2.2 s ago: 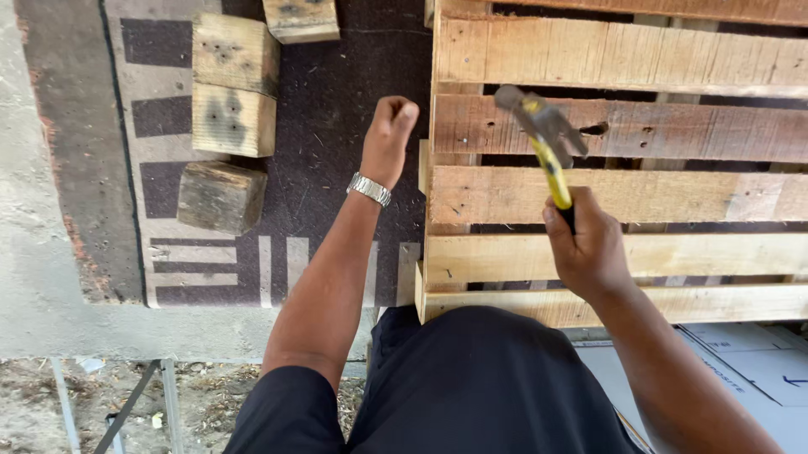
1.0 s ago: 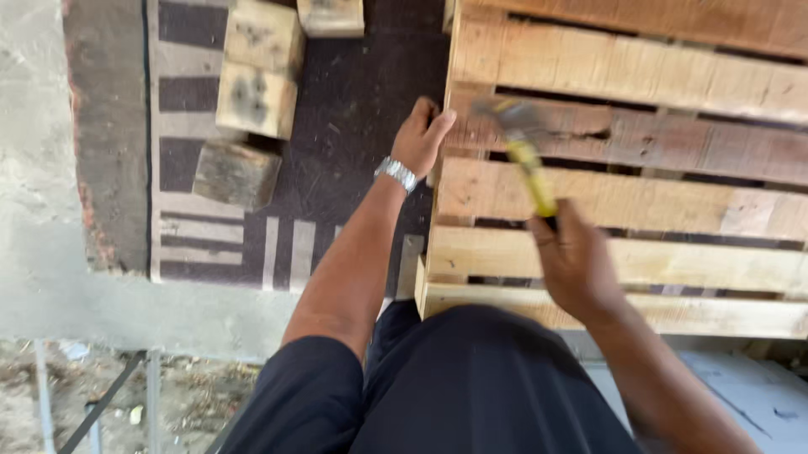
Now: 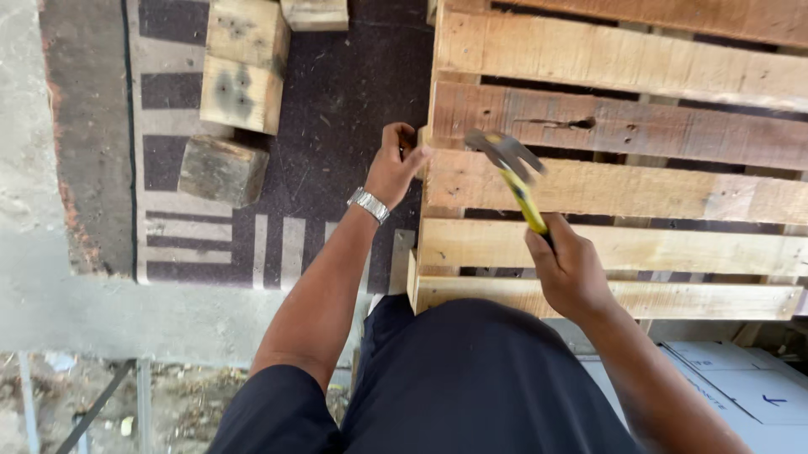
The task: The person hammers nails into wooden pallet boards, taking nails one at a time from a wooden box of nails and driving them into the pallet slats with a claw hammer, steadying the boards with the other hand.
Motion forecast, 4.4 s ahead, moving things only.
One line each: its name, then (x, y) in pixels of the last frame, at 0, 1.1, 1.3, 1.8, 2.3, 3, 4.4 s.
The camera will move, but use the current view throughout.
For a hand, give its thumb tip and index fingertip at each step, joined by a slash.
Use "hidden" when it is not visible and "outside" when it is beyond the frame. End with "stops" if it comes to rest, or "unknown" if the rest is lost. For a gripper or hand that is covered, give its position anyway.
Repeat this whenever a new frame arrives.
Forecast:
claw hammer with yellow and black handle: (520, 192) (557, 278) (514, 236) (557, 252) (513, 235) (712, 247) (563, 292)
bunch of nails: hidden hidden hidden hidden hidden (428, 349) (416, 364)
left hand: (432, 143)/(412, 129) (435, 168)/(413, 139) (433, 169)/(413, 138) (430, 167)/(411, 138) (385, 182)/(386, 172) (421, 345)/(415, 334) (407, 349)/(408, 338)
right hand: (531, 237)/(538, 240) (519, 278)/(530, 279) (525, 273)/(535, 283) (539, 283)/(541, 283) (544, 279)/(547, 274) (624, 282)/(619, 258) (554, 306)/(554, 299)

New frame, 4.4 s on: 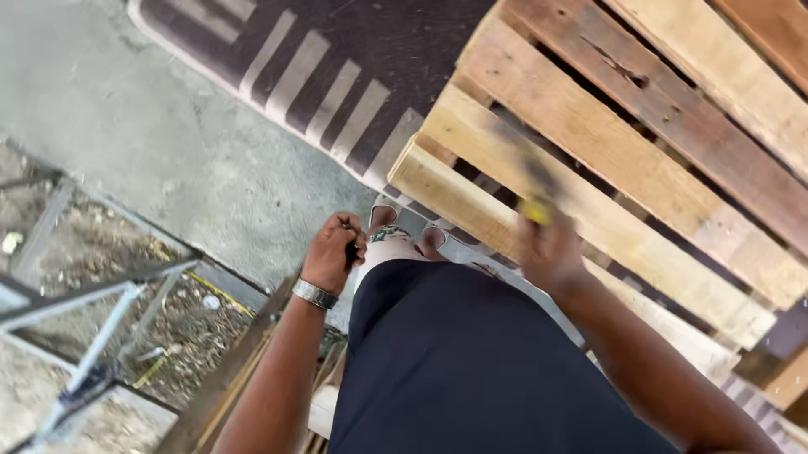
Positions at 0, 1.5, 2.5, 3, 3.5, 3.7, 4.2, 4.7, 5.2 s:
claw hammer with yellow and black handle: (535, 202) (774, 445) (787, 424) outside outside outside (790, 357) (752, 344) outside
left hand: (352, 229)/(358, 218) (700, 275)/(697, 271) (690, 269)/(690, 263) (692, 269)/(690, 264) (696, 269)/(694, 264) (696, 268)/(693, 263) (684, 264)/(690, 261) stops
right hand: (521, 210)/(522, 210) outside/(739, 451) (761, 452)/(745, 448) outside outside outside (799, 386)/(763, 388) (756, 375)/(729, 384) outside/(783, 360)

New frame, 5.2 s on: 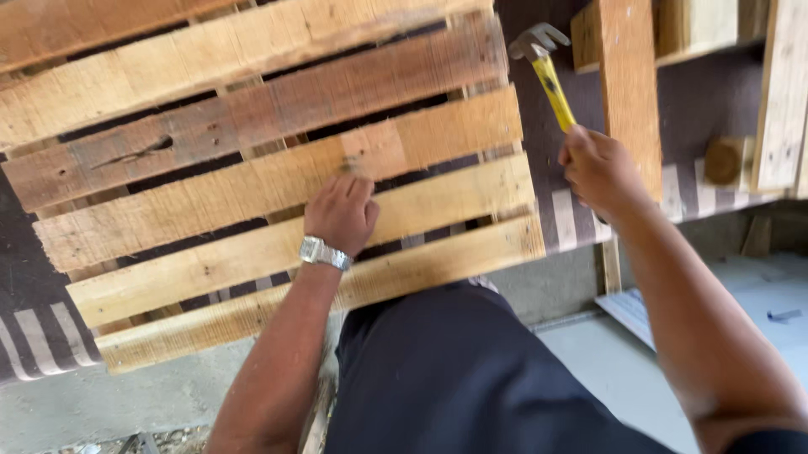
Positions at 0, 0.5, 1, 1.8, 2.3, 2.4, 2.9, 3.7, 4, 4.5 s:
claw hammer with yellow and black handle: (552, 90) (571, 54) (659, 41) (544, 79) (587, 48) (739, 12) outside (541, 50) (565, 29) outside
bunch of nails: hidden hidden hidden hidden hidden hidden (367, 234) (448, 69) outside outside
left hand: (370, 197)/(367, 191) (367, 198)/(365, 190) (372, 197)/(370, 189) (369, 199)/(366, 191) (365, 201)/(365, 186) (362, 202)/(364, 187) (367, 234)/(370, 220) (451, 40)/(446, 44) outside outside
right hand: (584, 136)/(571, 164) (596, 103)/(583, 141) (661, 107)/(626, 130) (578, 114)/(570, 150) (599, 106)/(591, 122) (672, 58)/(646, 73) outside (548, 99)/(557, 113) (561, 86)/(564, 98) (590, 24)/(591, 32)

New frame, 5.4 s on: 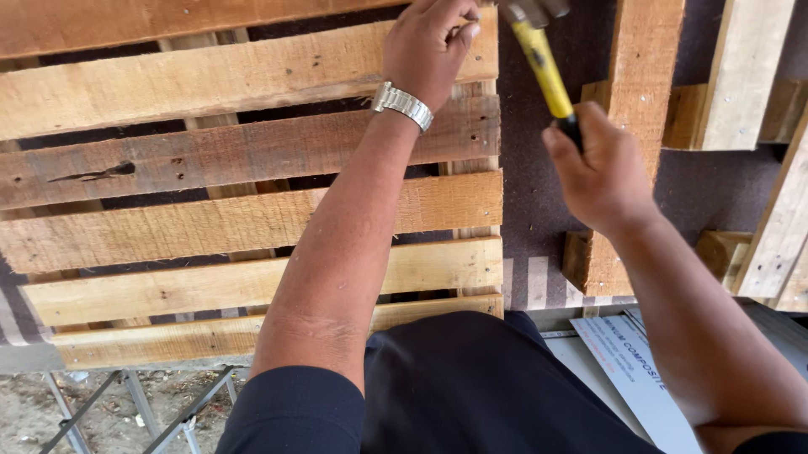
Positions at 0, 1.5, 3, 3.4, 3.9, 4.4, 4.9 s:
claw hammer with yellow and black handle: (544, 68) (645, 29) (536, 161) (531, 159) (574, 145) (627, 135) (529, 161)
single nail: hidden hidden (452, 108) (465, 116) (472, 117) stops
left hand: (473, 17)/(459, 22) (363, 127)/(367, 115) (456, 118)/(460, 114) (463, 112)/(461, 112) stops
right hand: (557, 129)/(567, 142) (611, 92)/(609, 110) (541, 213)/(551, 224) (539, 213)/(547, 220) (572, 207)/(577, 199) (604, 203)/(605, 203) (556, 213)/(568, 224)

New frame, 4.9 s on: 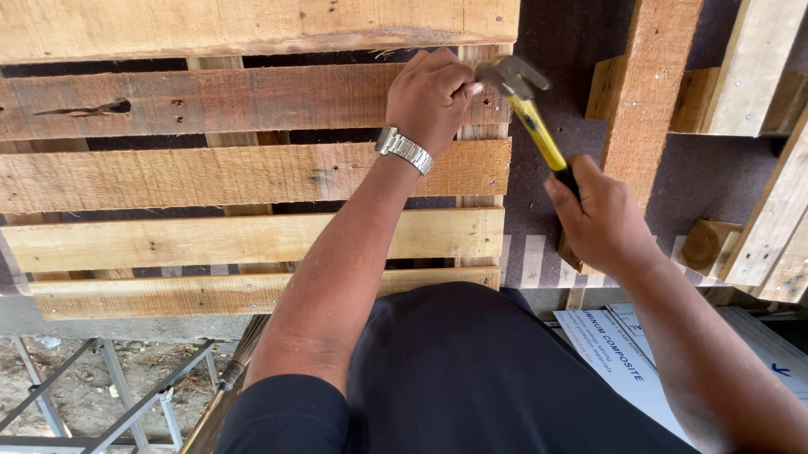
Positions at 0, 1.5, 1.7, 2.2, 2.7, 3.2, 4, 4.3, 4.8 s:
claw hammer with yellow and black handle: (535, 129) (565, 106) outside (801, 194) (581, 123) (535, 130) (581, 165) (555, 206) (561, 211)
bunch of nails: hidden hidden hidden (360, 218) (371, 243) (359, 274) hidden hidden hidden
single nail: (482, 83) hidden (501, 83) stops
single nail: hidden hidden hidden hidden hidden (384, 262) (489, 163) stops
left hand: (475, 80)/(472, 80) (366, 57)/(367, 54) (345, 55)/(354, 53) (365, 222)/(364, 194) (377, 247)/(378, 241) (376, 275)/(372, 270) (482, 168)/(488, 164) (486, 169)/(486, 163) (477, 169)/(484, 166)
right hand: (557, 181)/(568, 193) (575, 172)/(585, 179) (678, 207)/(661, 181) (601, 168)/(602, 164) (563, 168)/(573, 184) (547, 173)/(564, 177) (580, 227)/(586, 236) (569, 257)/(572, 255) (573, 259)/(580, 261)

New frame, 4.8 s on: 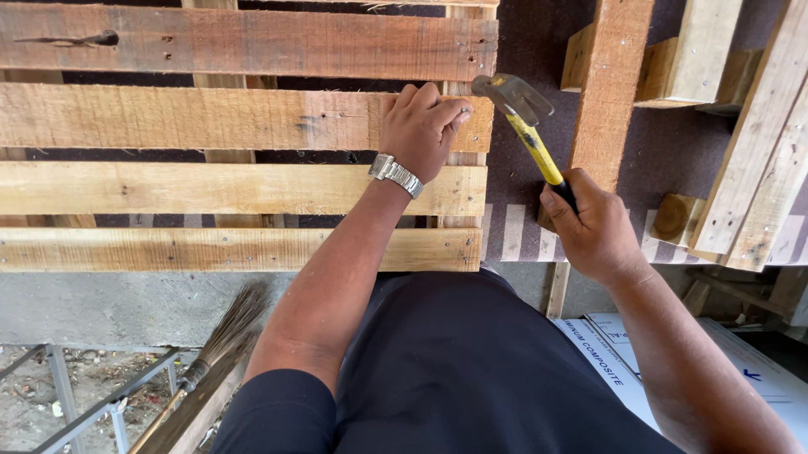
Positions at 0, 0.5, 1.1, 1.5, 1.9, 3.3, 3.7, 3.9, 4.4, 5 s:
claw hammer with yellow and black handle: (535, 148) (517, 153) (576, 127) (524, 130) (547, 169) (503, 152) (506, 147) (546, 124) (599, 154) (521, 184)
bunch of nails: hidden hidden hidden hidden hidden hidden (369, 198) (387, 218) (388, 224) hidden
single nail: hidden hidden hidden hidden hidden hidden hidden hidden (405, 205) (457, 173)
left hand: (458, 115)/(465, 112) (457, 113)/(463, 110) (431, 101)/(438, 80) (376, 92)/(372, 86) (372, 91)/(369, 88) (334, 91)/(336, 70) (360, 191)/(363, 176) (372, 206)/(379, 198) (394, 195)/(397, 195) (456, 176)/(453, 173)
right hand: (547, 192)/(554, 198) (535, 196)/(546, 211) (578, 190)/(582, 193) (542, 179)/(560, 181) (554, 189)/(561, 182) (519, 188)/(533, 192) (523, 182)/(539, 183) (553, 182)/(558, 181) (552, 194)/(550, 194) (533, 229)/(540, 236)

